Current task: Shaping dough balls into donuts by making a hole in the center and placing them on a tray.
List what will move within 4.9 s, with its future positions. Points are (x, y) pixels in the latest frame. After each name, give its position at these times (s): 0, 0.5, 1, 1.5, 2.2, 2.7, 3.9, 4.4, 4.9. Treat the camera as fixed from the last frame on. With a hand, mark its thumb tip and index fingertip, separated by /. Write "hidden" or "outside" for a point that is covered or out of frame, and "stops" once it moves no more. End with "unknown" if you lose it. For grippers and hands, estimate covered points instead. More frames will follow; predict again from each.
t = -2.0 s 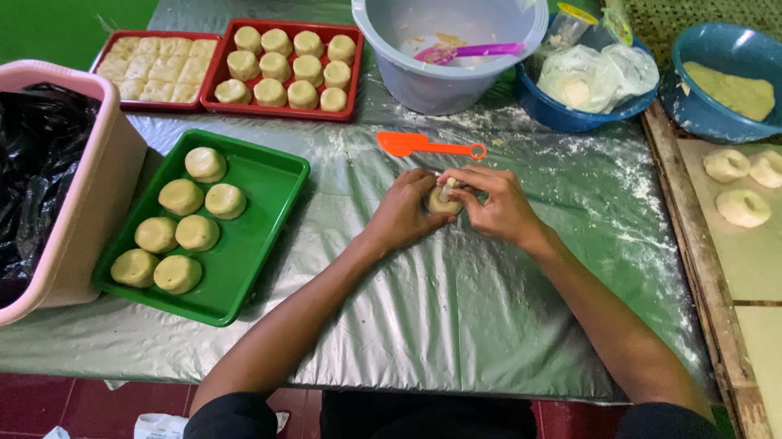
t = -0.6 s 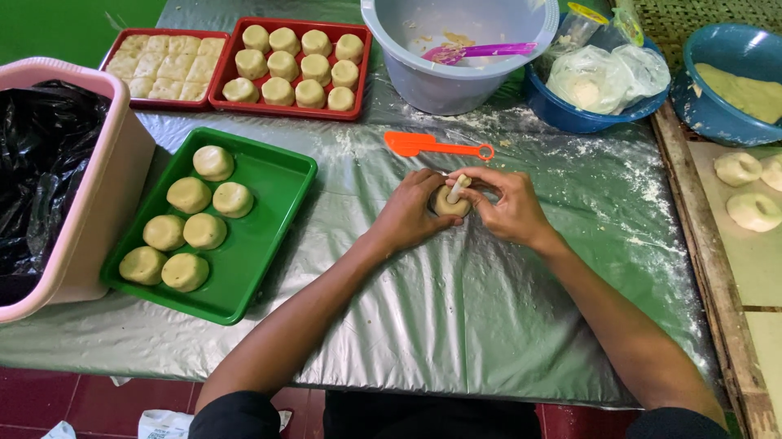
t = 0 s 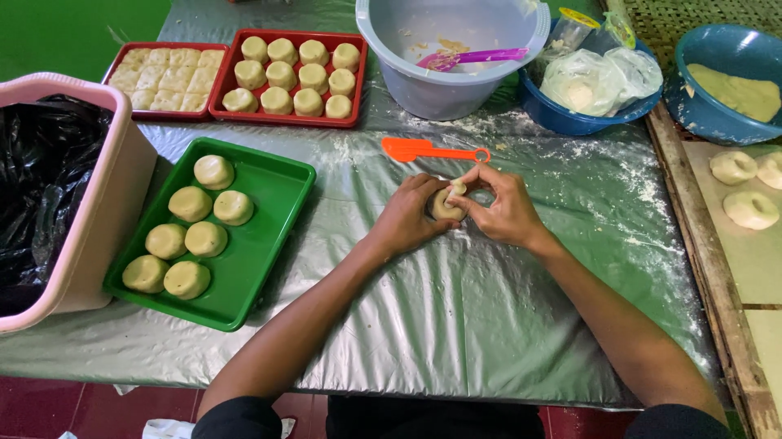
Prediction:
small white tube: (455, 194) (453, 195) (451, 196) (450, 196) (452, 191) (488, 187) hidden hidden hidden
left hand: (455, 229)/(449, 189) (454, 230)/(448, 190) (451, 230)/(448, 190) (452, 229)/(447, 189) (454, 231)/(442, 190) (441, 206)/(451, 190) (449, 203)/(445, 178) (447, 192)/(440, 167) (448, 189)/(445, 166)
right hand: (449, 203)/(455, 183) (446, 203)/(457, 185) (444, 204)/(454, 188) (441, 205)/(454, 187) (449, 195)/(451, 176) (480, 177)/(483, 163) (455, 201)/(453, 168) (450, 202)/(449, 172) (456, 195)/(455, 173)

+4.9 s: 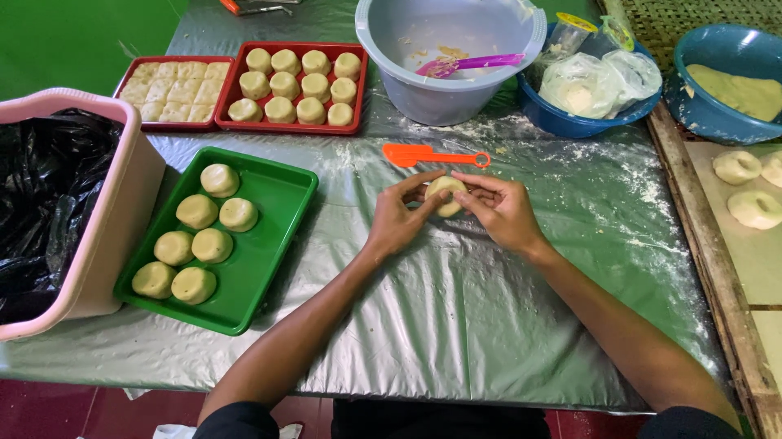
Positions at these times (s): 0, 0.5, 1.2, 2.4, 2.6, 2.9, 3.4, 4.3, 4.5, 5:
round dough piece: (446, 195) (448, 192) (454, 194) (452, 201) (452, 201) (450, 203) (467, 184) outside outside outside
left hand: (447, 191)/(443, 168) (428, 176)/(440, 167) (441, 187)/(443, 180) (438, 186)/(444, 184) (436, 187)/(444, 184) (439, 189)/(444, 180) (442, 173)/(438, 177) (780, 274)/outside (775, 309)/outside (781, 309)/(771, 296)
right hand: (455, 197)/(454, 175) (443, 222)/(446, 163) (437, 222)/(445, 166) (465, 190)/(458, 179) (465, 191)/(457, 179) (460, 196)/(453, 180) (468, 184)/(464, 163) outside outside outside

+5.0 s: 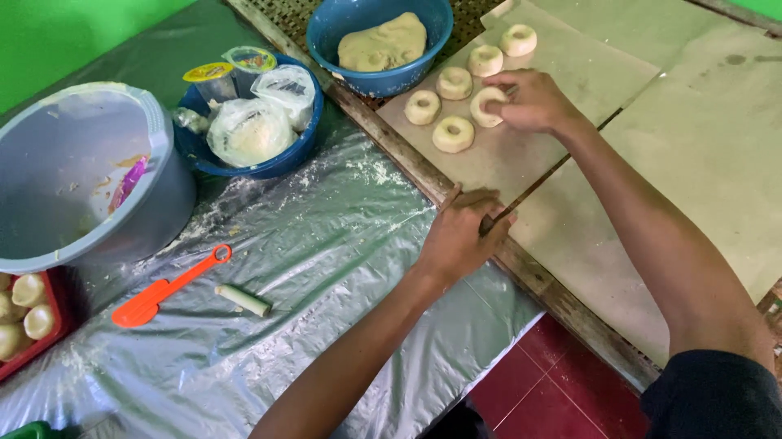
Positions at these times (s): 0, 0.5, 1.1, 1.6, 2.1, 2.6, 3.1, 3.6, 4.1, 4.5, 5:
round dough piece: outside outside outside outside outside outside outside outside outside outside (191, 331)
left hand: (509, 220)/(501, 209) (502, 228)/(501, 215) (502, 228)/(502, 215) (503, 227)/(503, 214) (386, 308)/(388, 276) (186, 411)/(184, 384) (185, 385)/(188, 362) (161, 389)/(191, 375) (174, 376)/(188, 359) (179, 383)/(185, 362) (164, 382)/(152, 359)
right hand: (489, 115)/(482, 82) (487, 127)/(482, 86) (486, 118)/(475, 92) (489, 125)/(473, 84) (407, 158)/(391, 137) (167, 378)/(142, 371) outside outside outside outside (185, 330)/(174, 312)

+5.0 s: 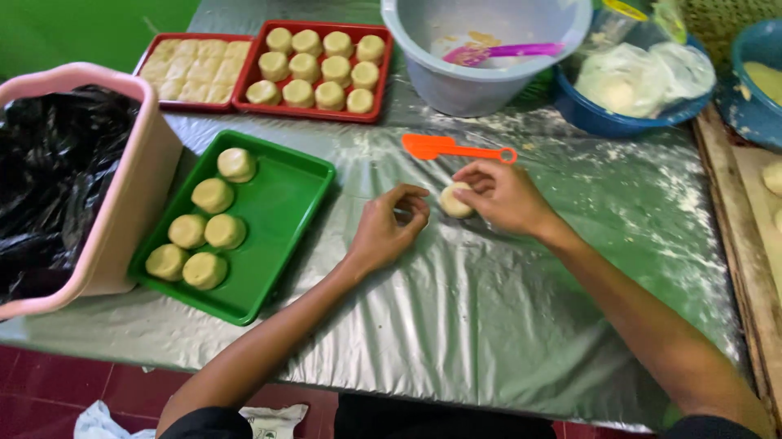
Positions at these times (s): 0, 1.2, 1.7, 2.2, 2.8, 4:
small white tube: hidden (491, 180) (473, 171) (467, 174) (462, 167) (451, 169)
small dough scrap: hidden (493, 158) (494, 152) (494, 157) (516, 141) (519, 148)
left hand: (423, 218)/(427, 196) (471, 218)/(455, 183) (476, 193)/(475, 172) (472, 190)/(470, 176) (466, 181)/(462, 168) (458, 183)/(451, 168)
right hand: (459, 196)/(457, 178) (494, 177)/(493, 152) (488, 167)/(492, 140) (480, 163)/(489, 146) (506, 146)/(510, 137) (531, 156)/(523, 151)

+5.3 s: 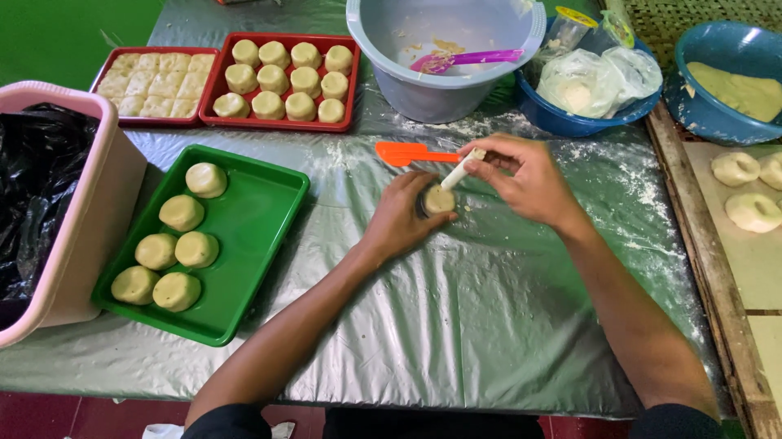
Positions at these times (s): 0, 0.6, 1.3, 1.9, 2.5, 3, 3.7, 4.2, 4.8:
small white tube: (461, 169) (449, 189) stops
left hand: (452, 219)/(438, 178) (454, 229)/(442, 192) stops
right hand: (469, 167)/(464, 150) (449, 189)/(441, 170) (447, 199)/(440, 178) (446, 199)/(440, 181) (445, 199)/(441, 182) (450, 198)/(437, 173) (447, 198)/(444, 180) (443, 199)/(439, 184) (446, 198)/(437, 172)

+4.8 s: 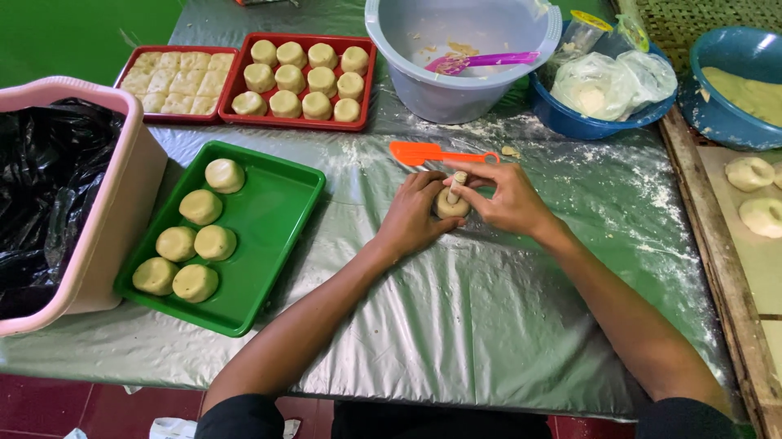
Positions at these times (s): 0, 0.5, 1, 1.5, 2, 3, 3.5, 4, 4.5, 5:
round dough piece: (452, 204) (451, 204) (452, 205) (452, 204) (452, 206) (449, 203) (458, 203) (456, 196) (469, 181) (481, 202)
small white tube: (456, 187) (454, 189) (454, 191) (458, 191) (456, 194) (455, 188) (496, 189) (514, 230) (496, 249) (496, 249)
left hand: (459, 225)/(449, 191) (462, 225)/(449, 189) (460, 226)/(449, 192) (464, 228)/(451, 189) (464, 229)/(451, 189) (460, 225)/(452, 184) (461, 225)/(451, 202) (461, 215)/(454, 197) (475, 209)/(470, 181) (477, 223)/(482, 203)
right hand: (454, 193)/(446, 167) (455, 196)/(445, 176) (453, 196)/(444, 179) (457, 197)/(455, 179) (455, 200)/(453, 184) (454, 197)/(453, 183) (490, 178)/(495, 166) (491, 218)/(502, 219) (500, 196)/(487, 189) (508, 205)/(475, 176)

